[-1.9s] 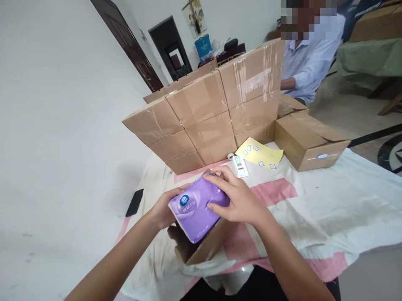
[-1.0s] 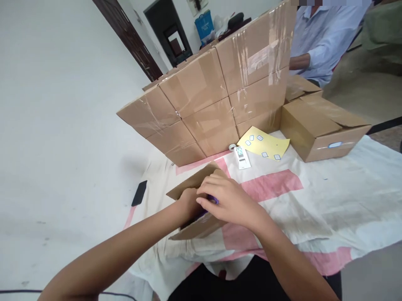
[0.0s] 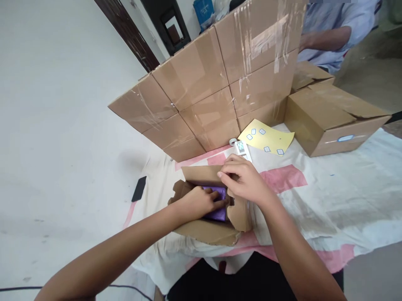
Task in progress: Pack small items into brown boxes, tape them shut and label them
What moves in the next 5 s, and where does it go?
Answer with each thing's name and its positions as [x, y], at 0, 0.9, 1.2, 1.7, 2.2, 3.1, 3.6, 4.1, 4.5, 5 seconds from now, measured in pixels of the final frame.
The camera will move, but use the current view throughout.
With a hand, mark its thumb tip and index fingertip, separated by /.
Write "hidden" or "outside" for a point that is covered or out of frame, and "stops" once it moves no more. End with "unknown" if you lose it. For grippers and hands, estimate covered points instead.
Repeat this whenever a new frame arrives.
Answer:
small brown cardboard box: [210, 207] [210, 198] [204, 201] [193, 198] [194, 165] [186, 163] [186, 164] [186, 162] stops
left hand: [214, 202]/[222, 201] [158, 217]/[172, 196] [179, 205]/[156, 193] [209, 213]/[203, 187] [207, 168]/[203, 156] [207, 164]/[204, 151] stops
right hand: [220, 174]/[231, 184] [227, 183]/[219, 151] [227, 163]/[220, 174] [224, 162]/[222, 172] [249, 145]/[248, 149] [240, 141]/[246, 141] [239, 143]/[246, 152] [241, 151]/[248, 159] [245, 158]/[247, 164] [241, 162]/[242, 163]

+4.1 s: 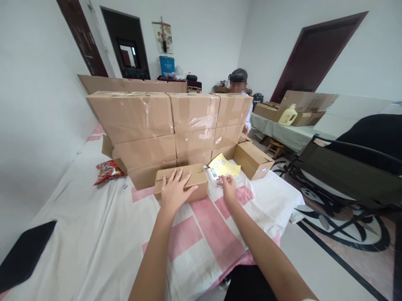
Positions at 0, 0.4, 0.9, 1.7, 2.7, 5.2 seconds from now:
small brown cardboard box: [182, 183] [181, 183] [181, 182] [181, 182] [190, 204] [193, 203]
left hand: [195, 186]/[190, 174] [195, 186]/[190, 174] [195, 186]/[189, 174] [195, 184]/[189, 174] [199, 193]/[192, 186] [197, 194]/[192, 181]
right hand: [222, 174]/[225, 181] [220, 181]/[222, 186] [219, 184]/[218, 186] [220, 184]/[222, 186] [218, 185]/[215, 181] unknown

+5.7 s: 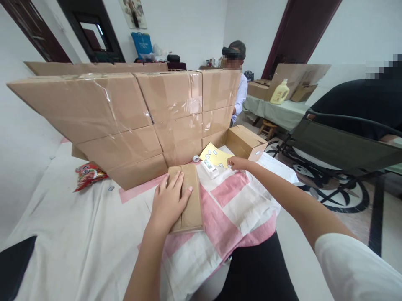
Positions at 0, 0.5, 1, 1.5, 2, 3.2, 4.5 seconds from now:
small brown cardboard box: [185, 197] [184, 198] [184, 198] [186, 199] [191, 200] [189, 206] [192, 197]
yellow sticker sheet: [216, 156] [215, 156] [215, 156] [217, 157] [227, 162] [235, 160] [235, 160]
blue-edged white label: hidden hidden hidden [237, 164] [245, 161] [230, 194] [219, 190]
right hand: [235, 170]/[229, 166] [234, 171]/[231, 166] [231, 171]/[231, 166] [235, 162]/[237, 162] [238, 160]/[241, 161] [222, 206]/[223, 207] [211, 196]/[204, 183]

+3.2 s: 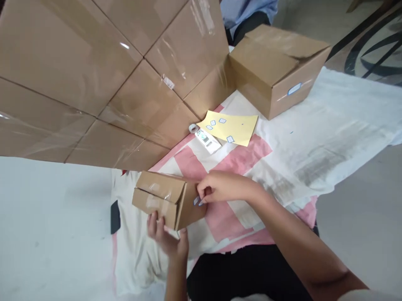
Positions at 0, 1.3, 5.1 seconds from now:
small brown cardboard box: [170, 201] [166, 194] [255, 38]
blue-edged white label: [197, 201] [193, 187] hidden
left hand: [178, 225]/[160, 219] [188, 212]/[165, 213] [287, 34]/[275, 17]
right hand: [206, 201]/[206, 204] [195, 187]/[186, 172] unknown

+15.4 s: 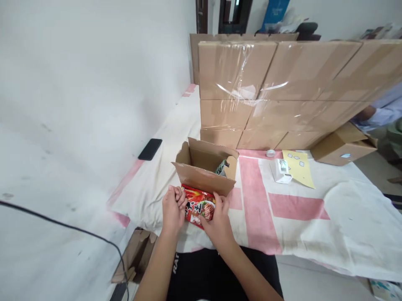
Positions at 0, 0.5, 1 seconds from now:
larger brown cardboard box: [207, 167] [207, 167] [211, 175]
red instant noodle packet: [200, 207] [218, 232] [260, 213]
left hand: [171, 185]/[177, 195] [154, 156]/[159, 157] [182, 192]/[185, 199]
right hand: [202, 214]/[214, 193] [235, 247]/[235, 229] [281, 223]/[283, 214]

